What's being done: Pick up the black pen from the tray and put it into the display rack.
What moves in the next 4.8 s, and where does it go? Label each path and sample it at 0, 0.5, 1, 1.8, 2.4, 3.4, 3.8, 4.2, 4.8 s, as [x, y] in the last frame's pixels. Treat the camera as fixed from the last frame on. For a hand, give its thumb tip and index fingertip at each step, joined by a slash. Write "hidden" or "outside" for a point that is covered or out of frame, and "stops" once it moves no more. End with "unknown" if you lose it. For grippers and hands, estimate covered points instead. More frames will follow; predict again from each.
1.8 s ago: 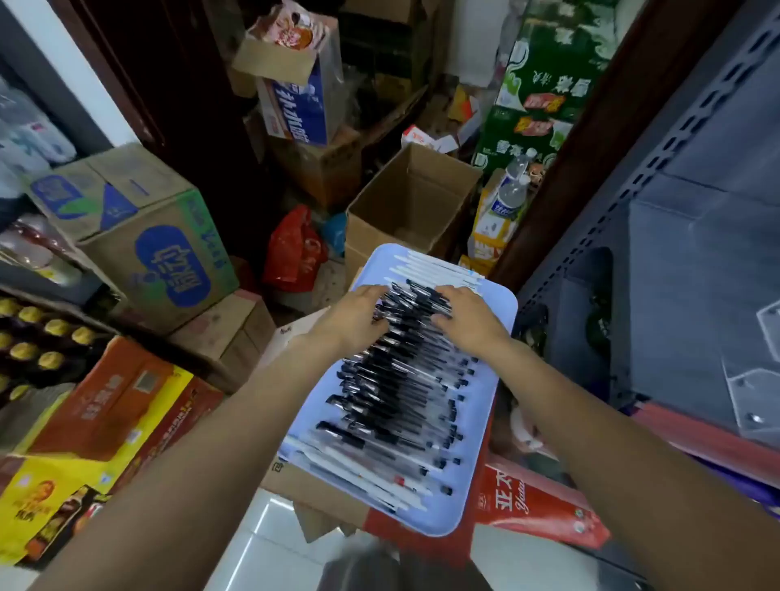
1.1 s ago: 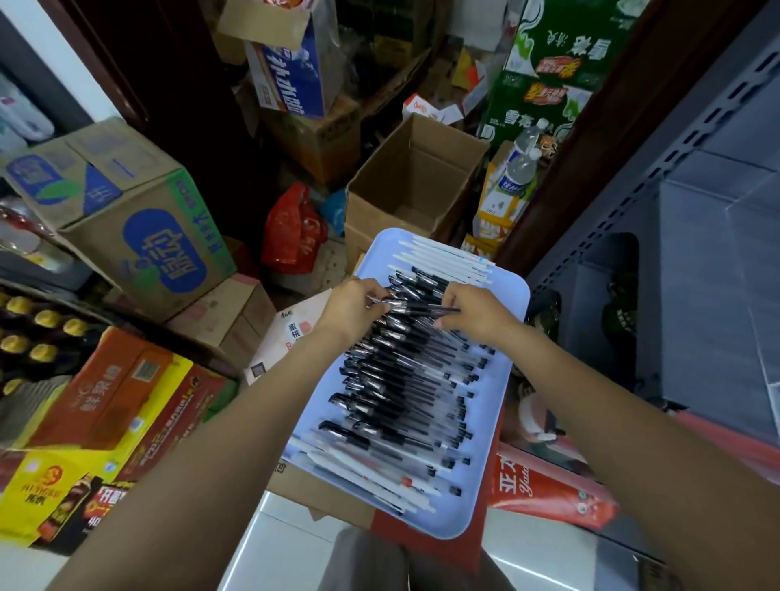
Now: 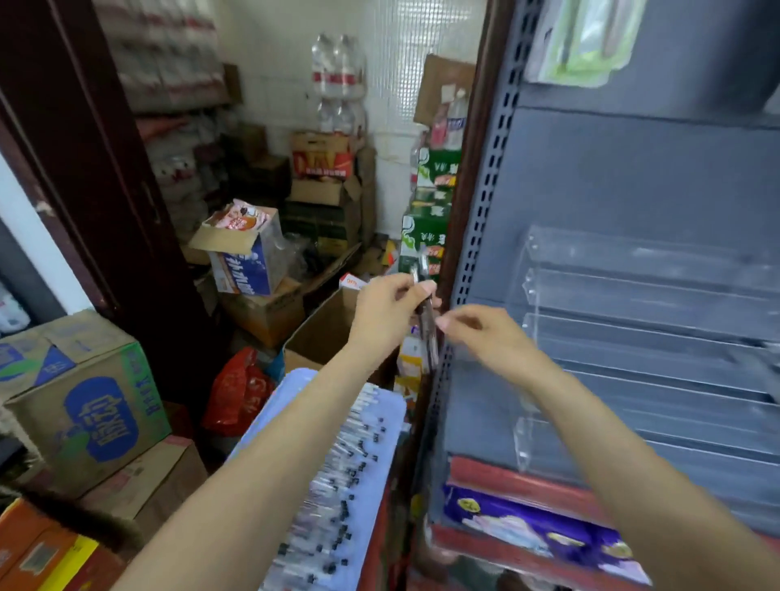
black gel pen: [425, 305] [692, 301] [691, 232] [684, 243] [694, 252] [703, 270] [698, 268] [698, 268] hidden
black gel pen: [429, 324] [740, 320] outside [699, 264] [705, 271] [705, 271] [705, 271] [705, 271] hidden
left hand: [428, 282]/[424, 308] [731, 309]/[710, 325] [704, 229]/[710, 221] [696, 242]/[698, 238] [698, 245]/[700, 247] [710, 264]/[704, 260] [716, 229]/[716, 227] [584, 295]/[579, 285] [271, 441]/[268, 451]
right hand: [434, 316]/[437, 332] [776, 312]/[770, 312] outside [738, 268]/[737, 269] outside/[774, 235] outside/[768, 248] outside [636, 301]/[614, 295] [330, 437]/[332, 447]

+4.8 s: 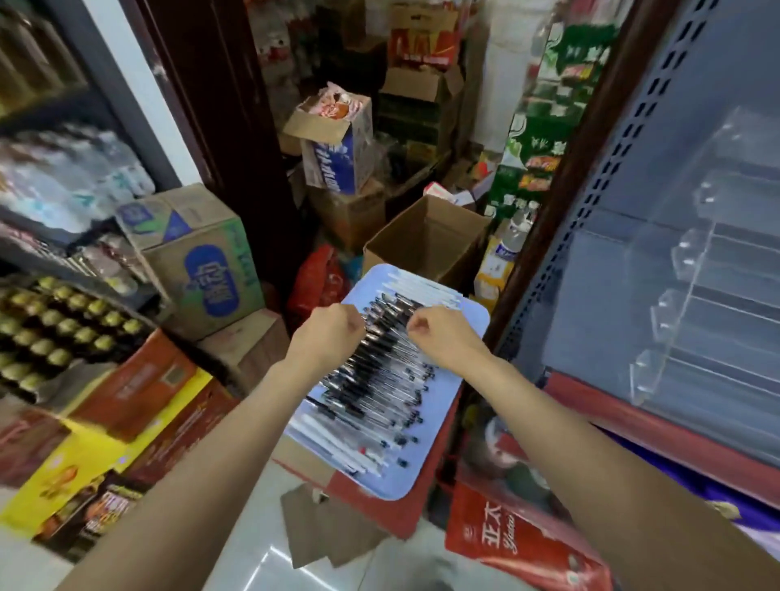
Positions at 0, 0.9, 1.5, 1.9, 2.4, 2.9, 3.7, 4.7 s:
black gel pen: hidden hidden hidden [393, 280] [559, 224] outside outside outside
black gel pen: hidden hidden hidden [384, 285] [544, 239] outside outside outside
left hand: [358, 321]/[354, 330] [363, 317]/[372, 310] [362, 309]/[371, 303] [398, 272]/[387, 283] [573, 228]/[542, 241] outside outside outside
right hand: [415, 329]/[415, 339] [419, 335]/[423, 331] [426, 330]/[422, 333] [396, 296]/[399, 296] [588, 217]/[605, 192] outside outside outside

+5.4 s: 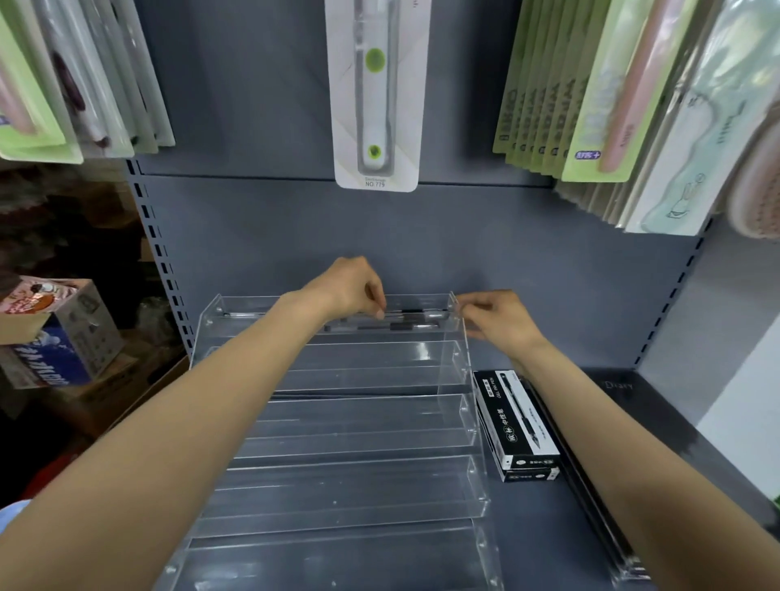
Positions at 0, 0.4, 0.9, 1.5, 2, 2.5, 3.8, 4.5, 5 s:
black gel pen: hidden hidden hidden hidden hidden hidden outside [1, 397] [263, 322]
black gel pen: hidden hidden hidden hidden hidden hidden [39, 537] [21, 444] [329, 338]
left hand: [382, 315]/[383, 311] [387, 322]/[383, 315] [395, 301]/[396, 296] [124, 370]/[145, 356] outside outside outside outside/[12, 366] [247, 339]/[267, 315]
right hand: [459, 309]/[449, 303] [459, 308]/[449, 302] [457, 307]/[452, 301] [185, 374]/[167, 358] outside [62, 567]/[88, 536] [55, 555]/[36, 564] [33, 451]/outside [351, 351]/[334, 345]

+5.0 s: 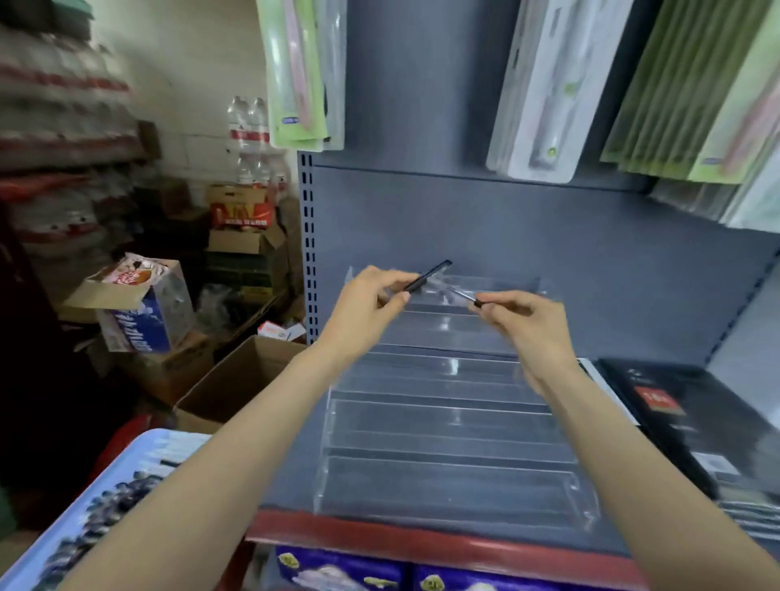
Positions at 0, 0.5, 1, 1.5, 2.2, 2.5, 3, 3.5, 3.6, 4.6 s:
black gel pen: [417, 281] [485, 281] [504, 295] [507, 295] hidden hidden hidden hidden hidden hidden
black gel pen: [469, 297] [554, 264] [551, 267] [545, 270] [409, 279] [396, 286] [394, 287] hidden hidden hidden
left hand: [405, 293]/[418, 277] [479, 279]/[481, 278] [496, 285]/[499, 289] [502, 297]/[504, 295] [355, 281]/[343, 258] [354, 286]/[348, 265] [355, 284]/[349, 267] [323, 285]/[327, 273] [295, 304]/[299, 292] [93, 529]/[115, 500]
right hand: [484, 310]/[477, 301] [577, 280]/[570, 264] [575, 284]/[565, 270] [566, 286]/[559, 272] [431, 272]/[425, 271] [416, 286]/[415, 284] [409, 293]/[407, 285] [374, 279]/[361, 278] [338, 297]/[324, 294] [160, 512]/[169, 510]

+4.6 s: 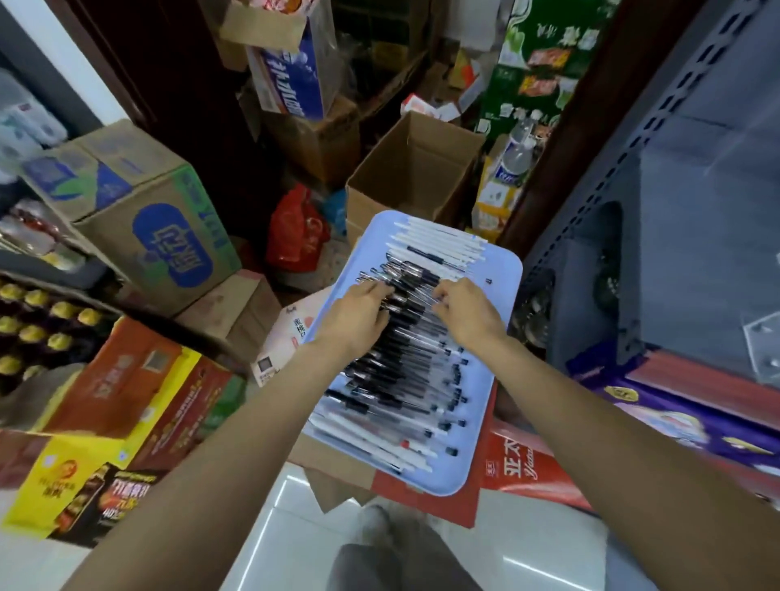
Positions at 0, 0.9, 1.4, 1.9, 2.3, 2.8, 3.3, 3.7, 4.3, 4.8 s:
black gel pen: hidden hidden [398, 263] [517, 82] outside outside outside outside outside outside
black gel pen: hidden hidden [419, 253] [532, 119] outside outside outside outside stops
left hand: [385, 306]/[392, 282] [383, 291]/[385, 280] [378, 249]/[378, 249] [533, 98]/[531, 134] outside outside outside outside outside outside
right hand: [436, 303]/[438, 301] [448, 301]/[449, 307] [443, 273]/[441, 273] [541, 158]/[544, 157] outside outside outside outside outside outside

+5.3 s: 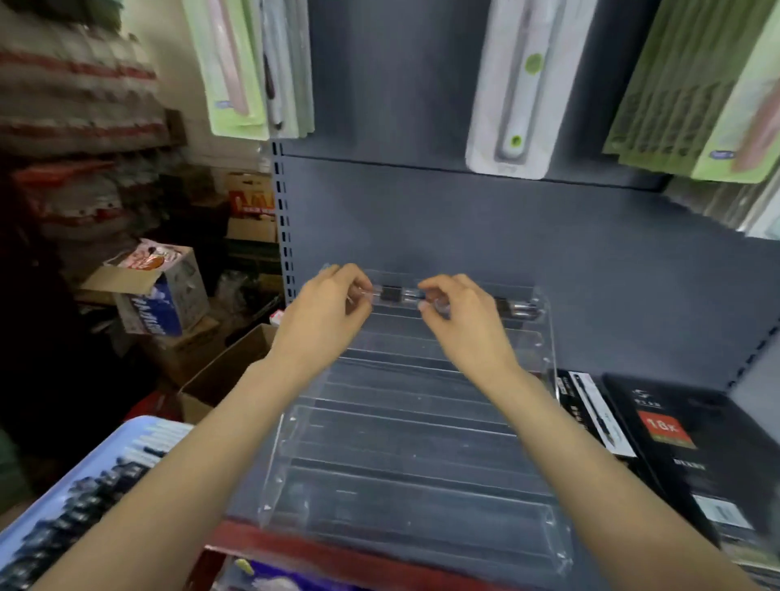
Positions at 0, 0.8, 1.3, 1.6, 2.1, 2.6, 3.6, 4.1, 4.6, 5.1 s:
black gel pen: hidden hidden hidden hidden [53, 468] [122, 353] [360, 263] [345, 261] [346, 264] [462, 281]
black gel pen: hidden hidden hidden hidden [76, 474] [157, 379] [410, 279] [381, 287] [379, 290] hidden
left hand: [366, 293]/[369, 289] [11, 514]/[28, 505] [59, 521]/[76, 505] [66, 524]/[72, 513] [47, 466]/[52, 457] [121, 354]/[144, 352] [352, 270]/[360, 254] [340, 261]/[349, 247] [343, 264]/[352, 246] [455, 277]/[459, 277]
right hand: [422, 301]/[417, 286] [85, 511]/[102, 484] [100, 524]/[114, 513] [102, 529]/[116, 520] [69, 486]/[82, 487] [159, 378]/[145, 380] [431, 276]/[420, 271] [402, 289]/[395, 291] [395, 295]/[386, 286] [546, 295]/[549, 275]

